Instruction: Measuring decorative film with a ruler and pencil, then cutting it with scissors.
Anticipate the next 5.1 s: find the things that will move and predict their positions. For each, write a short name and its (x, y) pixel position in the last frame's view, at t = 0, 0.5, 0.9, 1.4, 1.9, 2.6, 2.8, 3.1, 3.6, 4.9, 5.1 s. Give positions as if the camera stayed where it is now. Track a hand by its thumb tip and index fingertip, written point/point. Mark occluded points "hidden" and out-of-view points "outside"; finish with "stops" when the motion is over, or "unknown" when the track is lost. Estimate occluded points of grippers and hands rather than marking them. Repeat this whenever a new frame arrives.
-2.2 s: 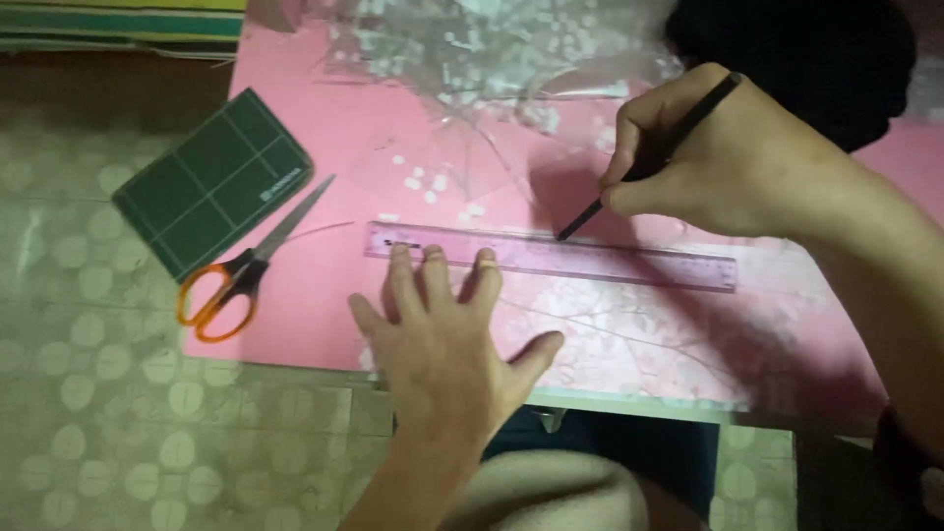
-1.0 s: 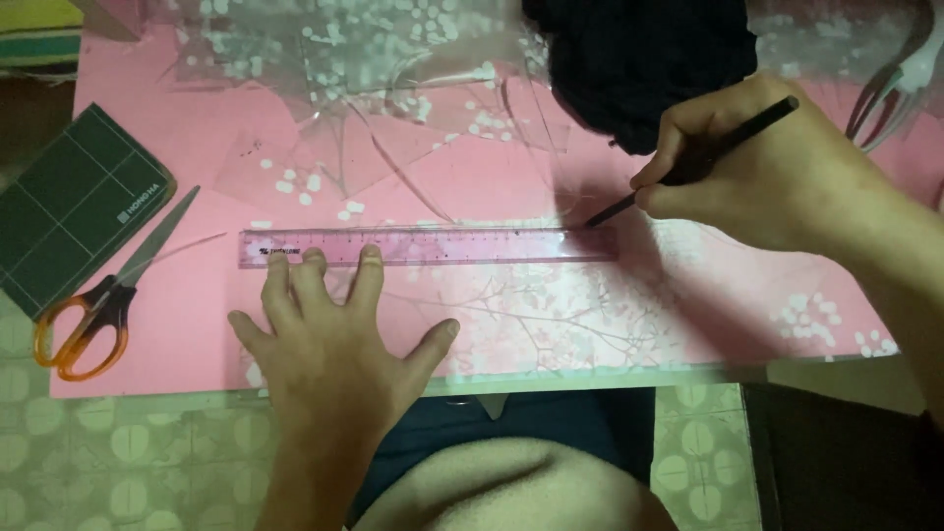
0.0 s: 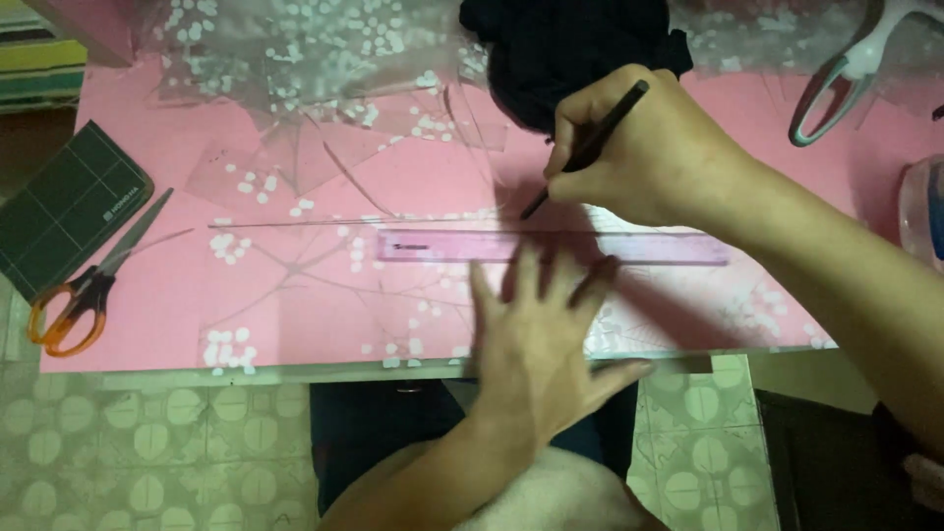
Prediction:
pink transparent ruler: (553, 246) (601, 235) (606, 235) (601, 236) (599, 235) (604, 233) (589, 233) (551, 236) (506, 237) (458, 238) (445, 239)
black pencil: (584, 150) (580, 151) (570, 146) (558, 140) (552, 141) (585, 146) (581, 145) (586, 146) (587, 145) stops
left hand: (655, 366)/(611, 256) (710, 358)/(667, 239) (711, 364)/(671, 239) (703, 366)/(671, 240) (704, 369)/(669, 242) (706, 367)/(659, 239) (695, 368)/(647, 239) (657, 364)/(606, 244) (604, 349)/(560, 242) (556, 350)/(514, 242) (538, 352)/(497, 245)
right hand: (565, 185)/(556, 188) (564, 186)/(558, 192) (559, 181)/(552, 184) (550, 179)/(543, 182) (546, 177)/(538, 176) (548, 186)/(555, 181) (545, 184)/(551, 180) (546, 186)/(555, 182) (547, 185)/(557, 180) (545, 184)/(549, 179) (551, 181)/(558, 173)

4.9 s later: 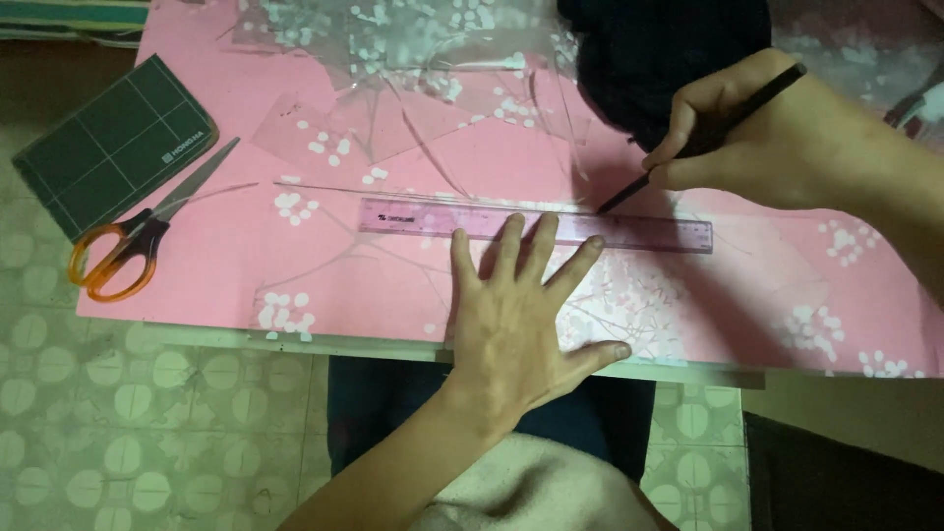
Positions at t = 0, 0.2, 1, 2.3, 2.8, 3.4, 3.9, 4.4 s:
pink transparent ruler: (537, 226) (526, 226) (462, 217) (444, 213) (442, 216) (440, 215) (445, 215) (453, 216)
black pencil: (702, 139) (701, 140) (706, 140) (665, 286) (670, 291) (672, 284) (664, 281) (660, 283)
left hand: (629, 350)/(597, 236) (611, 351)/(580, 238) (543, 345)/(518, 232) (526, 346)/(502, 222) (526, 345)/(505, 228) (530, 342)/(507, 227) (529, 340)/(509, 224) (514, 278)/(478, 206)
right hand: (647, 181)/(652, 176) (648, 179)/(656, 172) (649, 181)/(661, 170) (618, 282)/(619, 236) (620, 285)/(625, 243) (620, 285)/(625, 231) (616, 289)/(615, 230) (610, 302)/(613, 234)

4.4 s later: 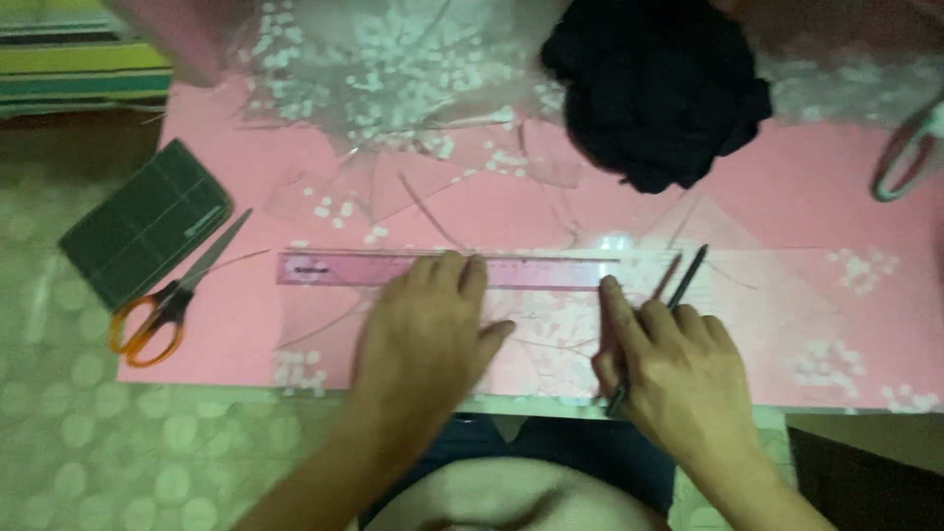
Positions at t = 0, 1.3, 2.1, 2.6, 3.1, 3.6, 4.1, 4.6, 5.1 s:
pink transparent ruler: (450, 271) (463, 270) (485, 262) (443, 270) (441, 274) (514, 302) (571, 281) stops
black pencil: (658, 329) (663, 334) (701, 324) (515, 135) (444, 182) stops
left hand: (512, 329)/(474, 261) (536, 374)/(495, 275) (533, 374)/(490, 271) (533, 378)/(490, 281) (534, 379)/(487, 283) (610, 431)/(568, 312) (666, 404)/(624, 289) stops
right hand: (610, 348)/(608, 281) (623, 341)/(612, 281) (675, 342)/(662, 282) (453, 133)/(476, 158) (407, 228)/(431, 226) (408, 221)/(426, 222) (418, 228)/(434, 225) stops

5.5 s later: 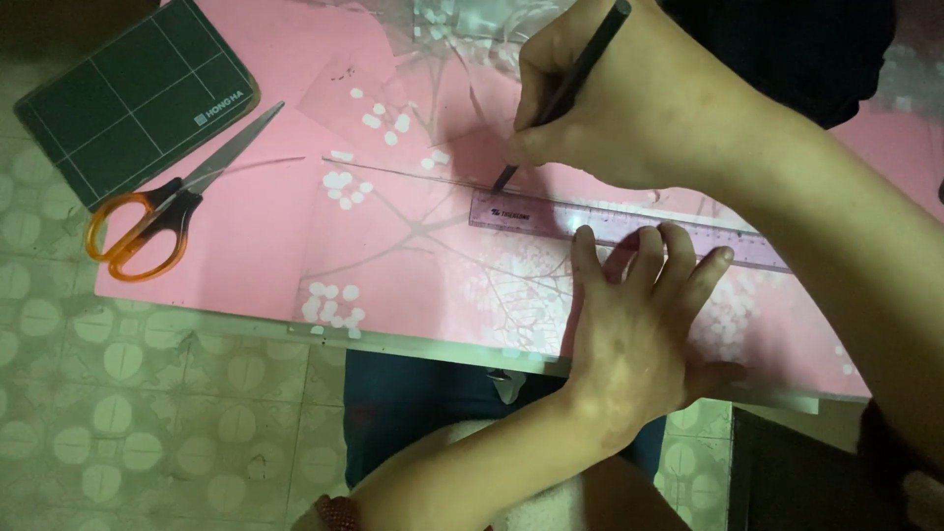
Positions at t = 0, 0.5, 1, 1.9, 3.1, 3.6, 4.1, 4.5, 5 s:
pink transparent ruler: (652, 232) (540, 215) (475, 210) (472, 210) (541, 219) (574, 225) (611, 231) (625, 233) (629, 233)
left hand: (744, 375)/(714, 246) (625, 350)/(601, 225) (550, 344)/(532, 230) (555, 346)/(535, 234) (621, 362)/(608, 236) (653, 370)/(640, 241) (691, 378)/(669, 246) (698, 383)/(685, 250) (699, 379)/(686, 248)

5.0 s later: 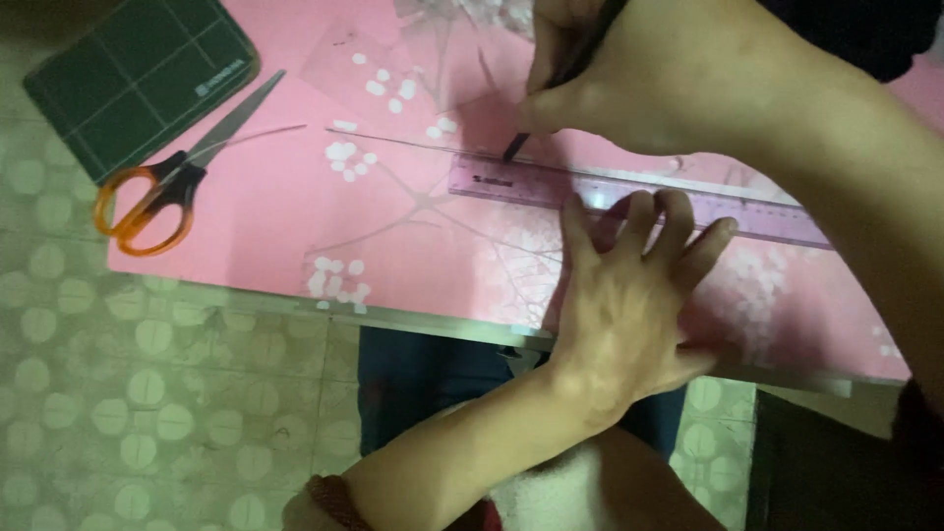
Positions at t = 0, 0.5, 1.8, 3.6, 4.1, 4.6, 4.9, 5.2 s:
pink transparent ruler: (649, 201) (642, 200) (634, 204) (829, 224) (839, 220) (852, 224) (821, 257) (685, 301)
black pencil: (572, 65) (621, 62) outside hidden hidden hidden outside outside
left hand: (722, 356)/(712, 215) (727, 356)/(718, 219) (733, 351)/(730, 221) (941, 374)/(939, 238) outside outside (897, 409)/(933, 284) (699, 374)/(775, 333)
right hand: (528, 118)/(552, 103) (574, 120)/(597, 106) (863, 173)/(893, 168) unknown

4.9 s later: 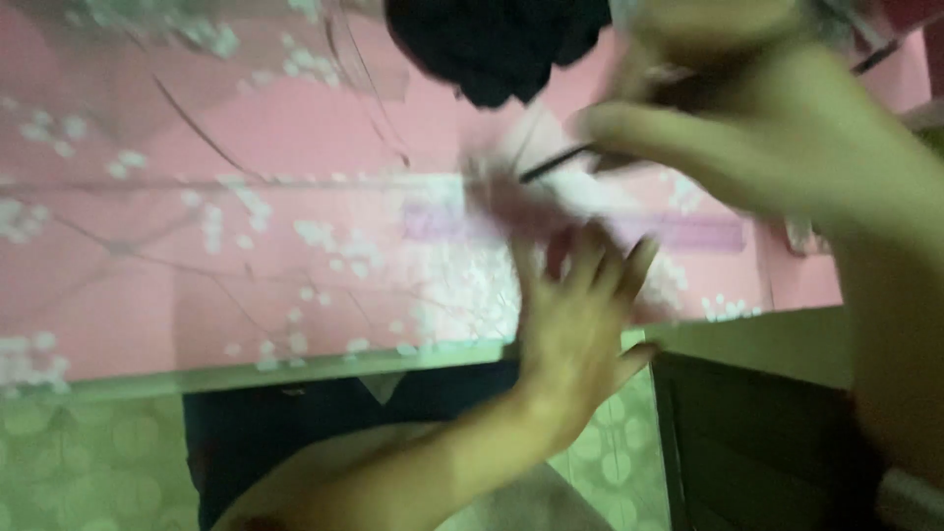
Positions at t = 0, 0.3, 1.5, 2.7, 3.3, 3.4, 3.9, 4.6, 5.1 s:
pink transparent ruler: (572, 227) (449, 294) (208, 333) (238, 293) (421, 214) (418, 211) (410, 213) stops
black pencil: (656, 106) (770, 293) (616, 334) (497, 341) (572, 148) (544, 107) (503, 108) (508, 107) (508, 114)
long clear floral film sheet: (398, 271) (398, 271) (446, 272) (331, 276) (276, 278) stops
left hand: (657, 350)/(649, 234) (480, 363)/(523, 308) (269, 344)/(258, 325) (312, 392)/(288, 288) (463, 323)/(447, 211) stops
right hand: (599, 123)/(618, 124) (750, 298)/(749, 300) (556, 335)/(555, 314) (433, 386)/(435, 335) (566, 160)/(576, 145) (523, 146)/(520, 124) (482, 139)/(480, 122) (479, 152)/(473, 136) (476, 160)/(472, 145)

